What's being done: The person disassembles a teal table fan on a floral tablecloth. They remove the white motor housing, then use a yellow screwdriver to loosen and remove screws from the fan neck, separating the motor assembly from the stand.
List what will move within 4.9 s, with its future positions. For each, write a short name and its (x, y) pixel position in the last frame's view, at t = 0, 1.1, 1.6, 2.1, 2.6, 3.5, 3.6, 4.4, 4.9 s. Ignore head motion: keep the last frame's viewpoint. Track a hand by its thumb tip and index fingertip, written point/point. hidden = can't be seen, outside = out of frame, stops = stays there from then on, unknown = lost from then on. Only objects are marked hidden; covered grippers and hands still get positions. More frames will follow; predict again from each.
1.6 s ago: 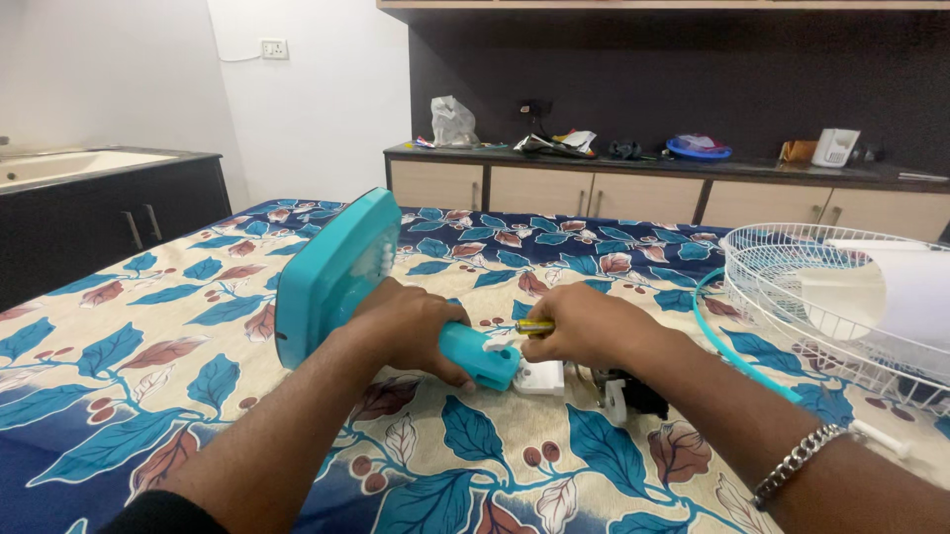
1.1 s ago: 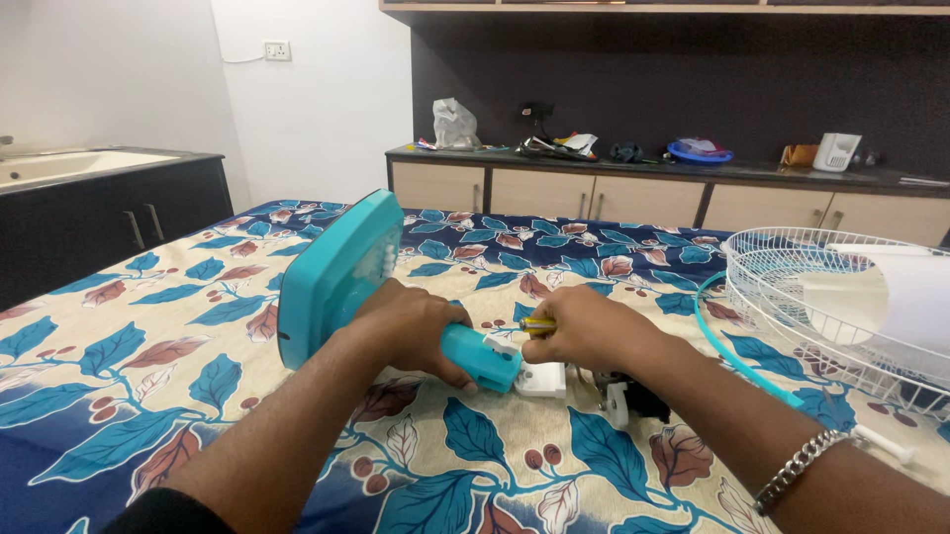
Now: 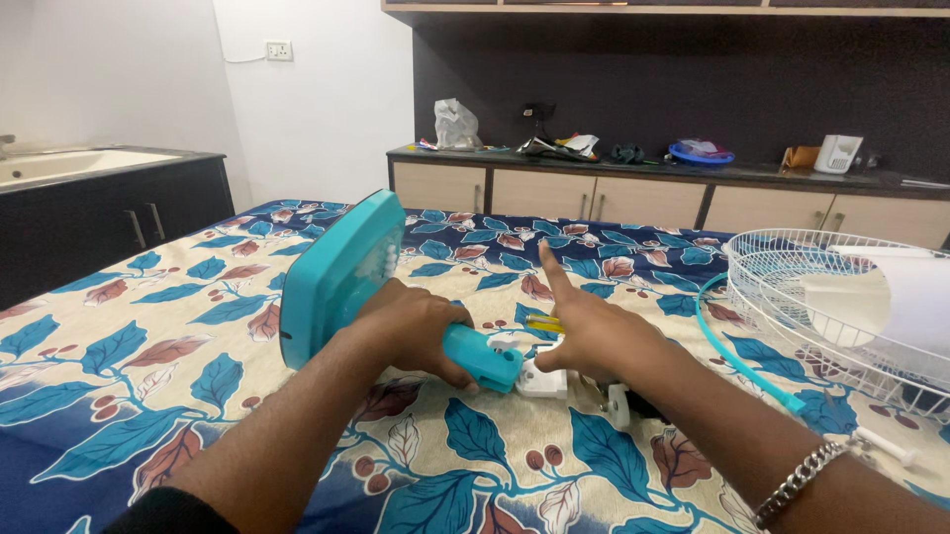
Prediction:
teal fan stand: (359, 289) (357, 291) (354, 287) (354, 267) (353, 277) (345, 296) (351, 297) (344, 298) (340, 310)
yellow screwdriver: (543, 323) (502, 332) (515, 313) (494, 346) (487, 354) (497, 336) (498, 333) (490, 347) (484, 356)
small white plastic clip with metal pin: (503, 343) (502, 343) (504, 344) (489, 358) (472, 371) (485, 348) (469, 356) (487, 361) (485, 351)
left hand: (464, 399)/(459, 331) (463, 402)/(455, 335) (453, 396)/(468, 327) (446, 390)/(473, 328) (452, 384)/(487, 315) (457, 381)/(476, 314) (456, 382)/(478, 315) (450, 385)/(478, 317) (472, 368)/(492, 290)
right hand: (535, 370)/(547, 259) (512, 367)/(490, 330) (506, 357)/(503, 308) (513, 365)/(474, 353) (488, 376)/(474, 353) (485, 365)/(485, 330) (470, 361)/(467, 323) (497, 348)/(471, 334) (482, 372)/(476, 342)

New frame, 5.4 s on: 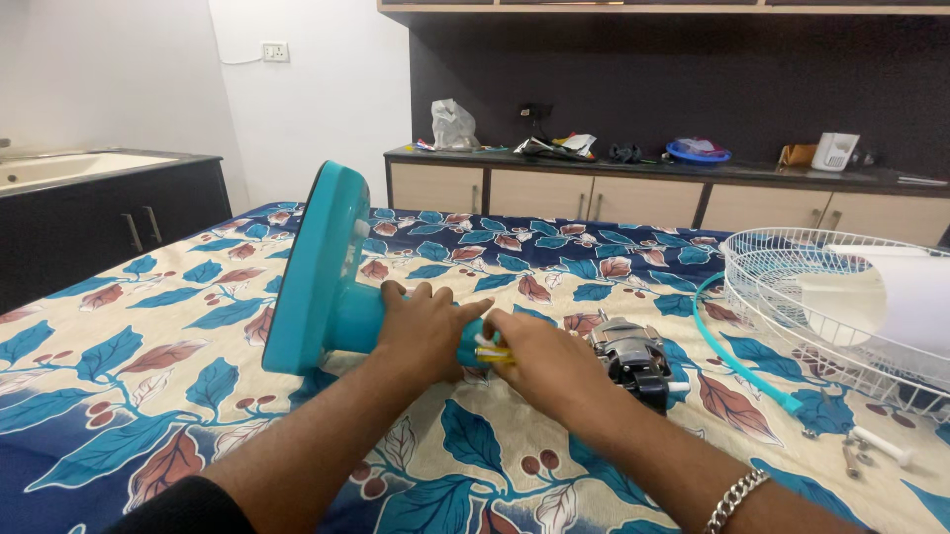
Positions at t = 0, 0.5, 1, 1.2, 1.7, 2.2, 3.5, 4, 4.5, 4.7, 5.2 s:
teal fan stand: (341, 300) (343, 296) (345, 298) (348, 296) (348, 291) (355, 299) (439, 249) (489, 241) (442, 247) (438, 251) (362, 294)
yellow screwdriver: (494, 355) (493, 345) (504, 334) (493, 318) (503, 313) (758, 319) hidden (723, 410) stops
small white plastic clip with metal pin: (484, 341) hidden hidden hidden (488, 344) (496, 349) (761, 373) (901, 444) (917, 468) stops
left hand: (465, 383)/(490, 302) (462, 383)/(489, 304) (466, 383)/(487, 306) (467, 386)/(480, 312) (472, 384)/(492, 301) (506, 353)/(496, 341) (697, 399)/(715, 343) (518, 275)/(480, 234) (498, 287)/(478, 291) (481, 297)/(459, 289) (425, 345)/(406, 373)
right hand: (492, 365)/(494, 332) (497, 362)/(501, 332) (472, 342)/(519, 361) (484, 348)/(498, 322) (488, 324)/(506, 312) (732, 281)/(727, 281) (705, 373)/(687, 382) (873, 455)/(883, 445) (811, 408)/(877, 388) (727, 369)/(816, 344) (591, 368)/(652, 321)

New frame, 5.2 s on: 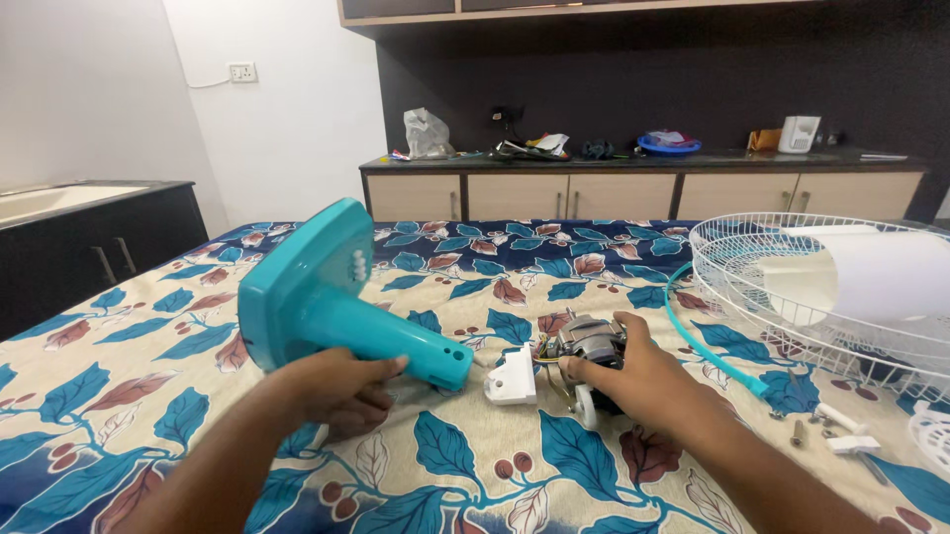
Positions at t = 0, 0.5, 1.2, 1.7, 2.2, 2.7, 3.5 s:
teal fan stand: (334, 311) (327, 318) (315, 326) (318, 344) (329, 350) (322, 356) (378, 406)
fan motor assembly with white bracket: (586, 356) (583, 352) (538, 297) (467, 302) stops
left hand: (402, 358)/(386, 387) (338, 276)/(282, 222) (282, 297)/(231, 264) (285, 311)/(237, 278) (306, 314)/(255, 283) (242, 245)/(269, 266) (334, 214)/(347, 265)
right hand: (566, 367)/(624, 314) (576, 355)/(629, 307) (548, 272)/(565, 258) (475, 284)/(472, 254) (488, 295)/(480, 274) (526, 306)/(522, 287) (510, 425)/(480, 407)

